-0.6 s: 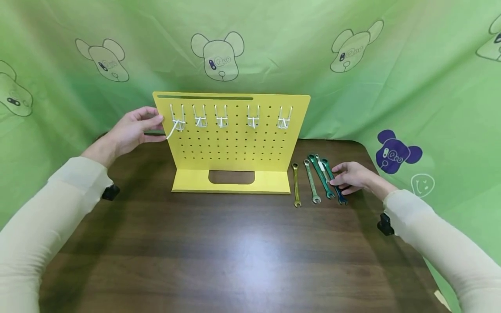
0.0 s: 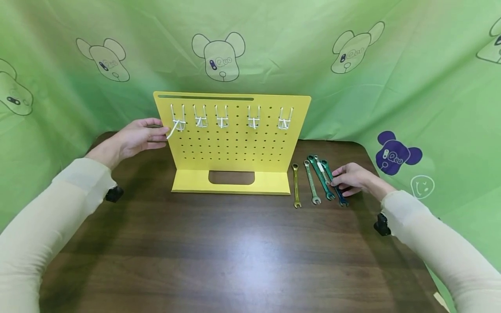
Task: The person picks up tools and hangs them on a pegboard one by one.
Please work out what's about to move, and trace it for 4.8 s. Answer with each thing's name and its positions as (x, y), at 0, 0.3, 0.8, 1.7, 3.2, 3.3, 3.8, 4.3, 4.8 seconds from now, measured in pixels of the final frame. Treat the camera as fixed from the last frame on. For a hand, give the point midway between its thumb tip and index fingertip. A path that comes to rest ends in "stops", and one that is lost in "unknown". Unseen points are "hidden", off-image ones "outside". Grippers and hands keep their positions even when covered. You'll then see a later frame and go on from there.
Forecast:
dark green combination wrench: (334, 183) (335, 183) (336, 184) (335, 185) (293, 162) (292, 159) (286, 155) (285, 152) (283, 150)
right hand: (345, 180) (344, 181) (345, 181) (344, 181) (307, 163) (306, 160) (300, 156) (298, 152) (295, 148)

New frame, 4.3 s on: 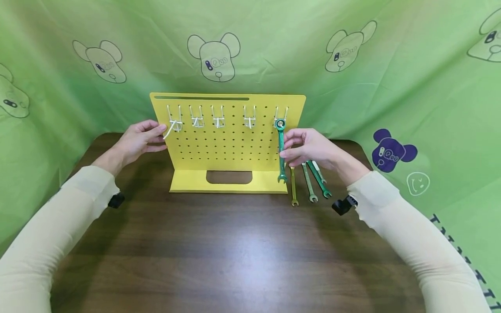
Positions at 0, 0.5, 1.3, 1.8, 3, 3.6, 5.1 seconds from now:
dark green combination wrench: (281, 151) (279, 149) (276, 148) (277, 143) (276, 139) stops
right hand: (294, 150) (291, 147) (290, 147) (292, 142) (300, 139) (327, 150) (330, 169)

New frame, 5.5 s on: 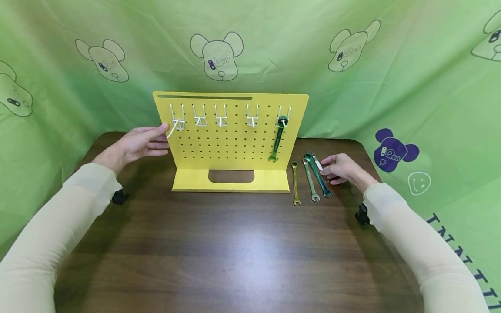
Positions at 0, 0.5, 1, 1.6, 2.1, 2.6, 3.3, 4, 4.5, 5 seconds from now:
small silver wrench with white label: (319, 165) (320, 167) (321, 168) (312, 159) (286, 159) (266, 154) (259, 151) (256, 146) (252, 142) (250, 136)
right hand: (334, 169) (335, 172) (334, 171) (325, 164) (298, 163) (278, 159) (272, 156) (268, 152) (264, 149) (262, 144)

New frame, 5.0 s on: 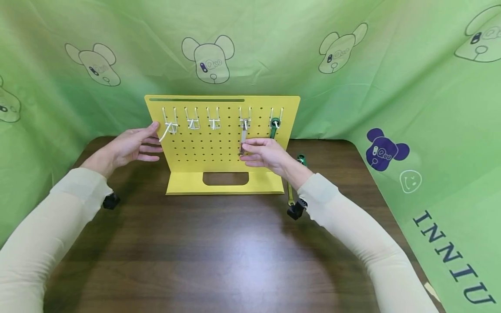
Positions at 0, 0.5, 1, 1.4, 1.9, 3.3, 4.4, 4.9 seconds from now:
dark green combination wrench: (303, 161) (303, 161) (303, 161) (303, 161) (303, 161) (303, 161) (312, 171) (313, 171)
right hand: (256, 145) (256, 146) (259, 152) (267, 154) (315, 158) (322, 176) stops

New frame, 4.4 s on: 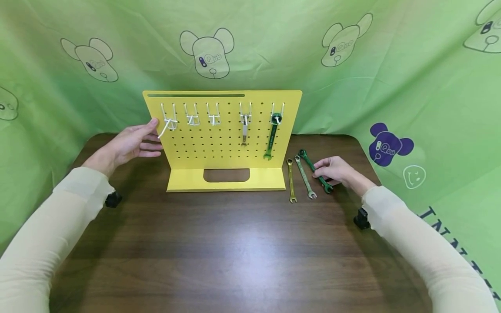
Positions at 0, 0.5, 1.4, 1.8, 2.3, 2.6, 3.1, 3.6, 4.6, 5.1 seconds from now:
dark green combination wrench: (315, 171) (316, 171) (315, 161) (301, 180) (270, 172) (258, 168) (247, 165) (242, 161) (229, 151) (228, 150)
right hand: (325, 173) (326, 171) (325, 161) (313, 180) (284, 172) (270, 169) (259, 166) (255, 163) (242, 152) (241, 151)

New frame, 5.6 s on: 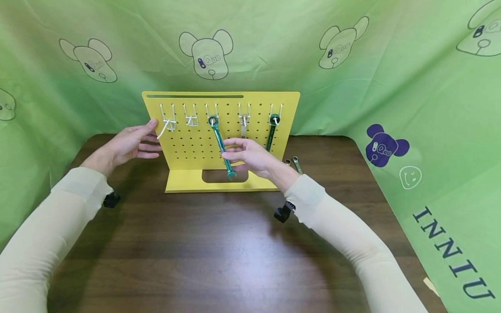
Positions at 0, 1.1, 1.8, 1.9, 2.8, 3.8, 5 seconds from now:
dark green combination wrench: (222, 148) (215, 142) (214, 139) stops
pale green combination wrench: (298, 167) (298, 167) (298, 167) (298, 167) (298, 167) (298, 167) (307, 179)
right hand: (235, 150) (228, 148) (230, 150) (230, 150) (294, 152) (312, 174) (311, 175)

